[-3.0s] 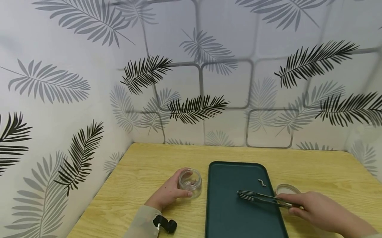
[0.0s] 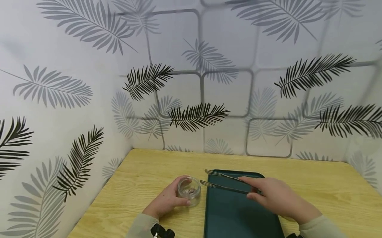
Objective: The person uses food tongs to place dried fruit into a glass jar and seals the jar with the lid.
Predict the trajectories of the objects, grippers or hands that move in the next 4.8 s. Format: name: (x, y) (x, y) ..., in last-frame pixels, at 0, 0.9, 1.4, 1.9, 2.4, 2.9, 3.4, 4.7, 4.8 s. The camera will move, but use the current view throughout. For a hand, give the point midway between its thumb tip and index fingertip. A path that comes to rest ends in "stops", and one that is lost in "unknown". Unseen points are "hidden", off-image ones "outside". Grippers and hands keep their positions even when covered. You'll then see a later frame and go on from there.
metal food tongs: (242, 186) (289, 194) (295, 199) (288, 197) (263, 192) (230, 188) (237, 186) (321, 203) (321, 199)
short dried fruit strip: (263, 192) (263, 192) (263, 191) (257, 189) (231, 184) (197, 182) hidden hidden hidden
right hand: (237, 183) (282, 190) (287, 195) (282, 194) (255, 187) (227, 184) (230, 181) (305, 195) (298, 198)

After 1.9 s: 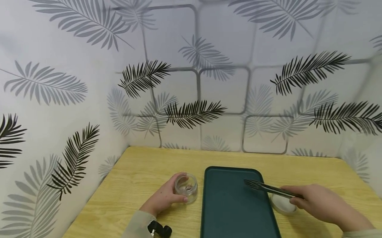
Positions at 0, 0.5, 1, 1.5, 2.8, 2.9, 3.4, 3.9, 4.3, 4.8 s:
metal food tongs: (283, 192) (259, 188) (227, 185) (234, 182) (316, 198) stops
round white jar lid: (284, 203) (284, 203) (284, 203) (284, 203) (284, 203) (284, 203) (290, 198) (292, 197) (290, 193) (284, 192)
short dried fruit strip: (253, 185) (228, 181) (194, 179) hidden hidden hidden hidden hidden hidden hidden
right hand: (277, 189) (251, 184) (224, 181) (226, 178) (299, 191) (292, 194) (283, 193) (281, 187) (275, 184) (267, 181)

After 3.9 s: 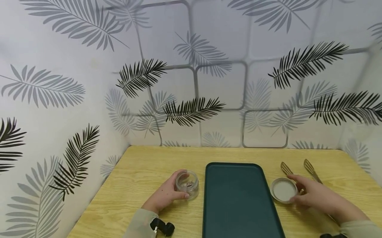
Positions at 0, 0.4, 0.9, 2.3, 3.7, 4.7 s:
round white jar lid: (284, 190) (281, 186) (275, 186) (214, 178) (193, 187) (192, 185)
right hand: (281, 181) (275, 178) (267, 176) (209, 170) (191, 179) (190, 176)

